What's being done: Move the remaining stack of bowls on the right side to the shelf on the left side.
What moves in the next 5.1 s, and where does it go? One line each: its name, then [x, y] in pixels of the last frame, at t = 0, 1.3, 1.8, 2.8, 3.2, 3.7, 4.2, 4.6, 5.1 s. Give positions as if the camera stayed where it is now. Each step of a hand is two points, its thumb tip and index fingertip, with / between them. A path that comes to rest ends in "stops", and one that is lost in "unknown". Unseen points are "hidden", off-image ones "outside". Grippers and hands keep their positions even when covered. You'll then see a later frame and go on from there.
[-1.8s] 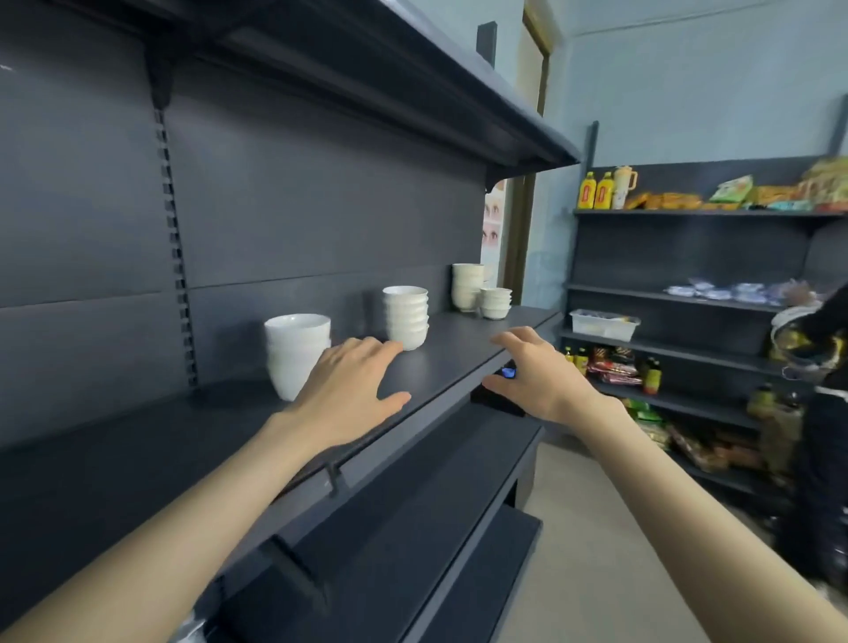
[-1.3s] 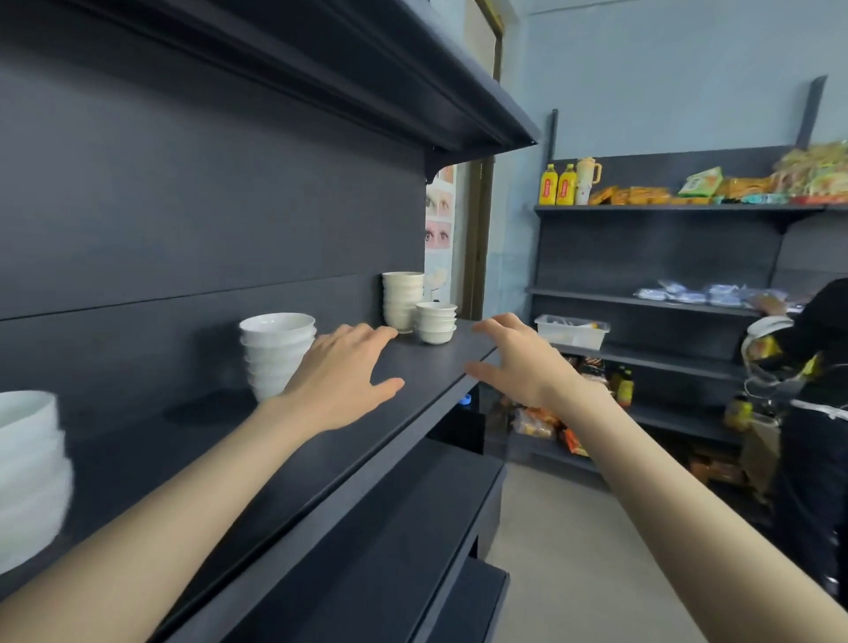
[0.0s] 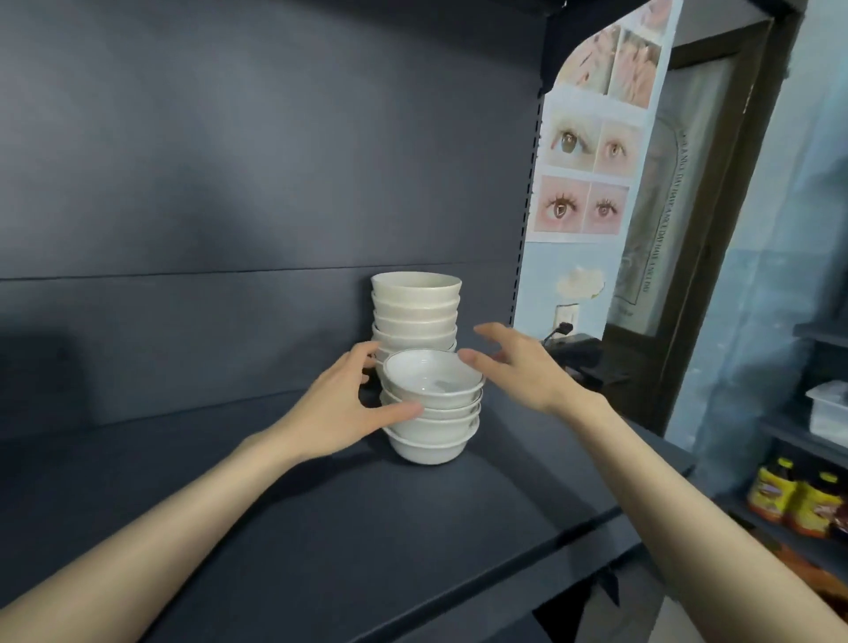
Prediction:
short stack of four shallow white bowls: [432, 404] [311, 405] [308, 403] [305, 403] [305, 403] [305, 403] [305, 403] [305, 403] hidden
tall stack of six cream bowls: [415, 322] [415, 322] [415, 322] [412, 328] [408, 332] [425, 330] [440, 303] outside hidden
left hand: [420, 408]/[389, 340] [331, 426]/[287, 383] [318, 429]/[282, 418] [466, 374]/[375, 337] [449, 376]/[399, 334] [470, 375]/[422, 332] [503, 366]/[427, 307] outside unknown
right hand: [459, 352]/[472, 327] [329, 379]/[331, 361] [343, 373]/[346, 348] [439, 318]/[446, 278] [428, 314]/[430, 283] [454, 309]/[445, 278] [507, 262]/[476, 221] unknown

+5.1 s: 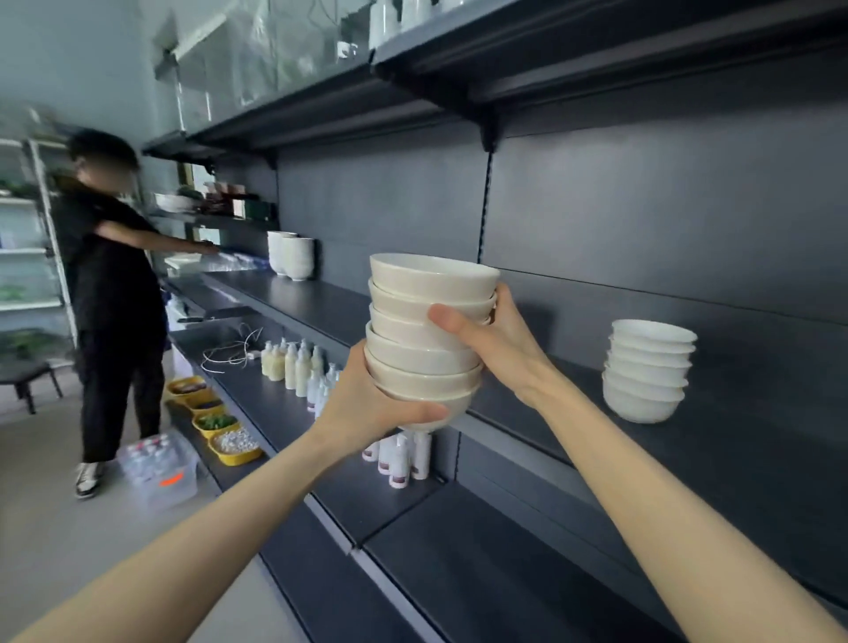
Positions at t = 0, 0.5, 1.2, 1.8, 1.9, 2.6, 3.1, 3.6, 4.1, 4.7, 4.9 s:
tall stack of six cream bowls: [428, 339] [293, 283] [256, 257] [282, 252] [286, 252] [304, 254] stops
left hand: [445, 409]/[422, 343] [303, 319]/[298, 288] [260, 285]/[263, 267] [285, 273]/[289, 254] [288, 273]/[294, 255] [303, 275]/[315, 259] [303, 273]/[315, 267] [303, 273]/[314, 267] [299, 270]/[314, 267] [299, 274]/[304, 270] [295, 273]/[295, 274]
right hand: [422, 314]/[463, 279] [287, 266]/[321, 249] [249, 245]/[284, 239] [277, 245]/[307, 240] [281, 245]/[310, 241] [299, 249]/[326, 245] stops

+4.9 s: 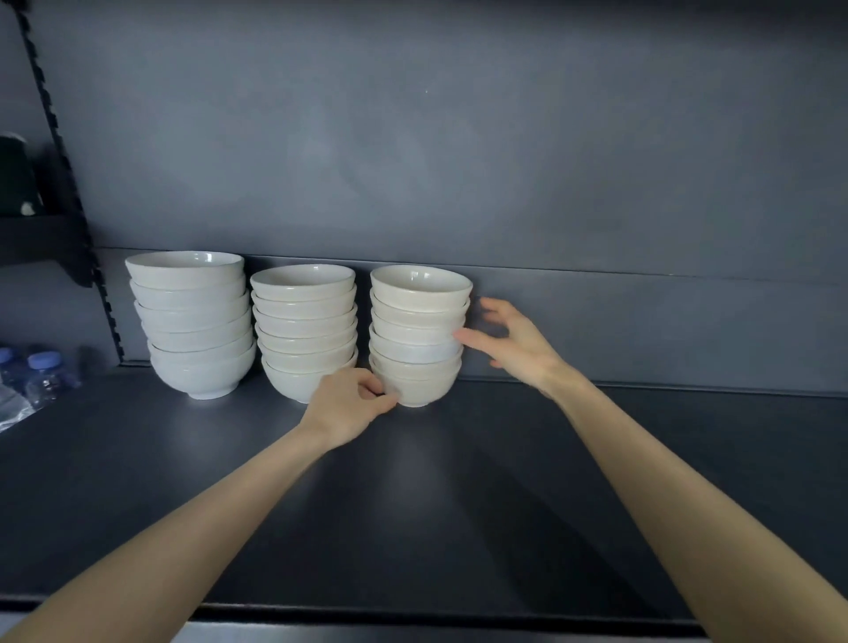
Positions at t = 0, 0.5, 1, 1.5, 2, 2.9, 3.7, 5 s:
left hand: [397, 399]/[386, 398] [621, 398]/[610, 350] outside outside outside outside outside outside
right hand: [454, 330]/[478, 298] [723, 406]/[733, 364] outside outside outside outside outside outside

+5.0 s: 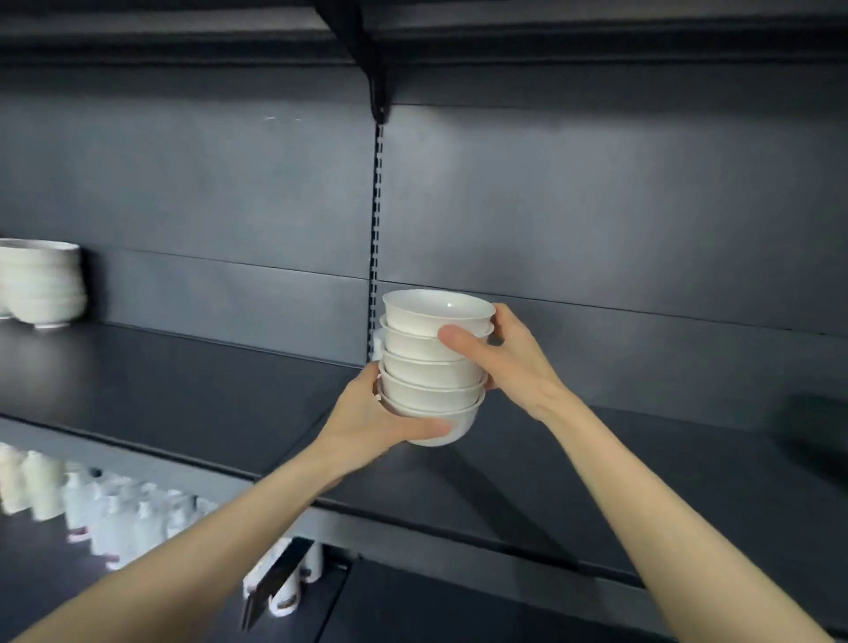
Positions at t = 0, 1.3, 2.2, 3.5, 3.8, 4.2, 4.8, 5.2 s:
stack of five small white bowls: [433, 366] [81, 297] [90, 298] [98, 294] stops
left hand: [450, 432]/[419, 370] [75, 330]/[76, 300] [70, 328]/[75, 297] [63, 315]/[100, 309] [81, 322]/[99, 310] [66, 316]/[98, 311] [73, 326]/[98, 317] [139, 317]/[178, 282]
right hand: [444, 330]/[458, 308] [53, 267]/[97, 261] [68, 276]/[110, 271] [60, 271]/[114, 269] [63, 271]/[112, 269] [64, 271]/[117, 268] [125, 300]/[156, 293] [186, 322]/[228, 301]

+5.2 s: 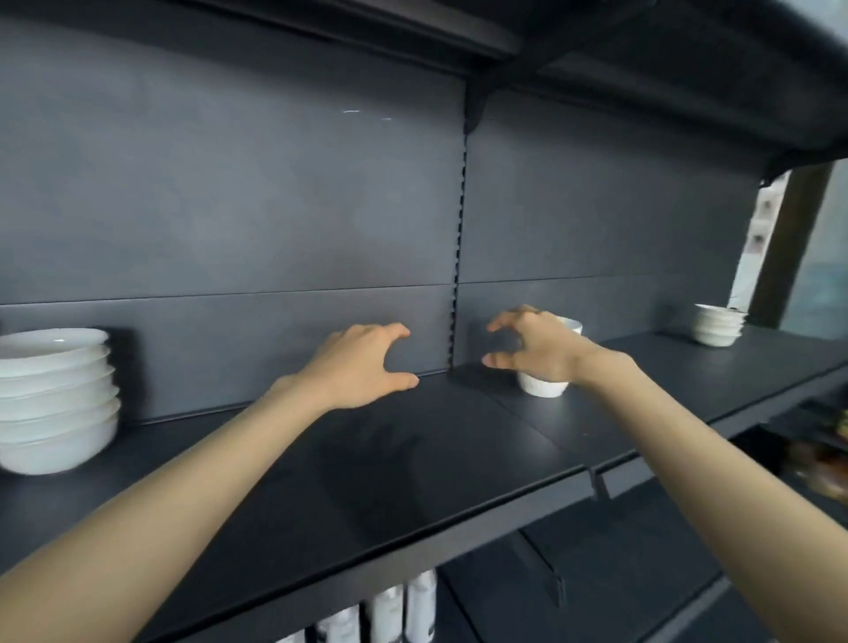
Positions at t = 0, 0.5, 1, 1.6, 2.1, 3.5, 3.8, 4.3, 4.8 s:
stack of three deep white bowls: [547, 365] [547, 365] [547, 365] [549, 352] [505, 338] [195, 389] [194, 387] stops
left hand: [420, 373]/[409, 322] [559, 360]/[542, 317] [559, 367]/[509, 314] [579, 376]/[527, 347] [528, 366]/[499, 334] [211, 421]/[175, 384] [210, 421]/[168, 389] [202, 414]/[172, 391] [200, 414]/[171, 388]
right hand: [483, 359]/[485, 327] [610, 349]/[609, 320] [579, 332]/[582, 303] [572, 336]/[551, 312] [522, 321]/[513, 292] [185, 369]/[208, 332] [180, 369]/[214, 334] [176, 366]/[219, 327] [170, 364]/[211, 332]

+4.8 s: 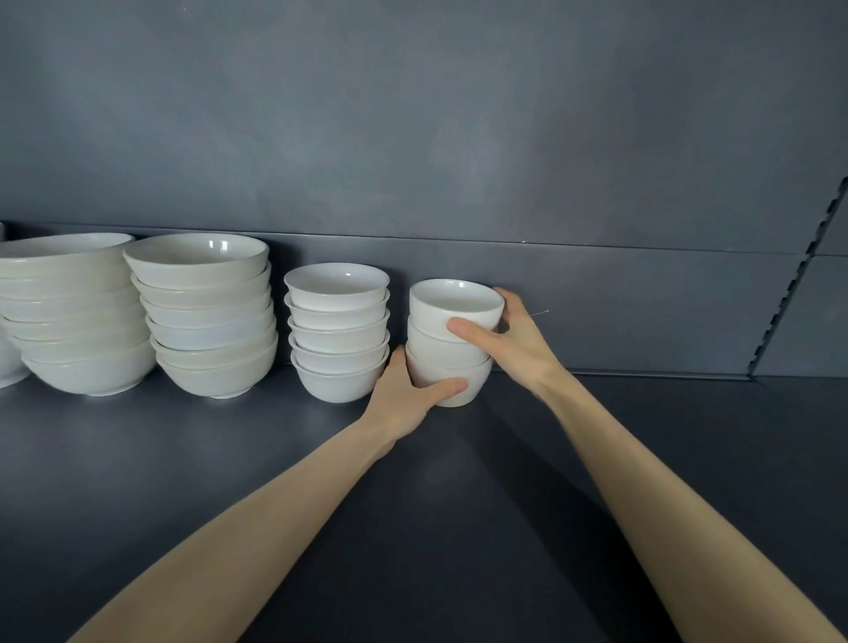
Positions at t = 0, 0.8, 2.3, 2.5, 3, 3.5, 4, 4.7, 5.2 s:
left hand: [470, 383]/[430, 341] [462, 390]/[430, 369] outside outside outside outside outside outside outside
right hand: [447, 321]/[479, 287] [459, 323]/[483, 293] outside outside outside outside outside outside outside

